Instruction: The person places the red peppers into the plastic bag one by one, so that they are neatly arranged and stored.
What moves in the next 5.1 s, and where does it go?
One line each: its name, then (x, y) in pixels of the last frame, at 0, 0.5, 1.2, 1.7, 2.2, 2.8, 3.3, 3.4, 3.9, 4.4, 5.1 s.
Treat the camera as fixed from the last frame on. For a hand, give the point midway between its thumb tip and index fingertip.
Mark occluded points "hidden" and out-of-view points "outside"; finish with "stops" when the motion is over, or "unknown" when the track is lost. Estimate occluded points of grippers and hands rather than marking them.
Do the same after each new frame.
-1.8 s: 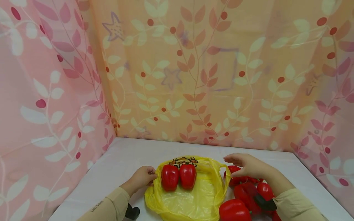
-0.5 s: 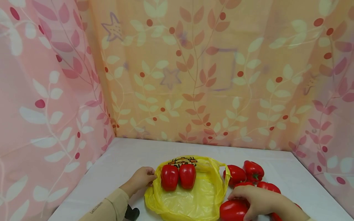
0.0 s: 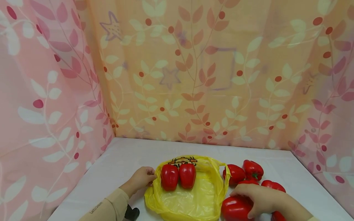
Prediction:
red bell pepper: (237, 209) (238, 207) (235, 205) (234, 203) (233, 204) (233, 205) (233, 208) (233, 208) (232, 207) (232, 208) (239, 202)
right hand: (239, 210) (241, 208) (237, 205) (239, 199) (239, 204) (237, 201) (231, 207) (231, 208) (233, 208) (232, 211) (241, 202)

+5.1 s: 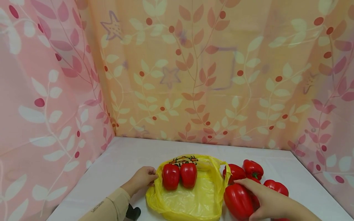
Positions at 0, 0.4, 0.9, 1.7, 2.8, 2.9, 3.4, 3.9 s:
red bell pepper: (240, 201) (236, 190) (222, 180) (208, 170) (207, 176) stops
right hand: (241, 201) (239, 190) (225, 180) (209, 171) (208, 176) stops

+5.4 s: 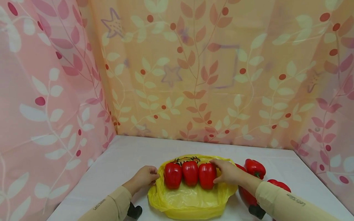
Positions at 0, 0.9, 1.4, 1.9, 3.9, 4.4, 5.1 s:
red bell pepper: hidden (290, 215) (290, 215) (290, 215) hidden hidden (288, 202)
right hand: (210, 173) (231, 166) (257, 173) (282, 189) unknown

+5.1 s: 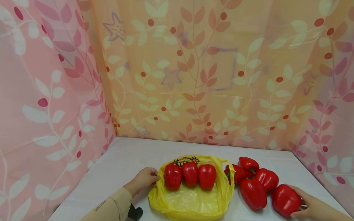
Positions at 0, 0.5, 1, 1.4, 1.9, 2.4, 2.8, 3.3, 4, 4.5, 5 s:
red bell pepper: (286, 201) (287, 201) (289, 200) (289, 199) (292, 193) (285, 181) (257, 167) (234, 164) (205, 166) (191, 177) (185, 190)
right hand: (289, 201) (286, 198) (291, 198) (293, 201) (296, 194) (290, 181) (262, 169) (238, 165) (206, 167) (190, 177) (186, 191)

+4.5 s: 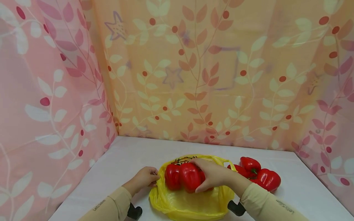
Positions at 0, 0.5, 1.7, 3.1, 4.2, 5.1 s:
red bell pepper: (192, 177) (186, 190) (178, 201) (173, 200) stops
right hand: (191, 177) (187, 191) (179, 202) (174, 201) (193, 183) (235, 175)

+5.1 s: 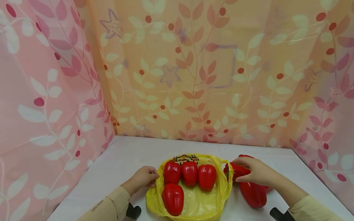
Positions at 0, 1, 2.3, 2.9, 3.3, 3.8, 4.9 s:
red bell pepper: (253, 193) (252, 193) (250, 196) (251, 195) (252, 189) (249, 177) (211, 177)
right hand: (233, 173) (257, 190) (256, 198) (257, 196) (258, 191) (254, 178) (216, 177)

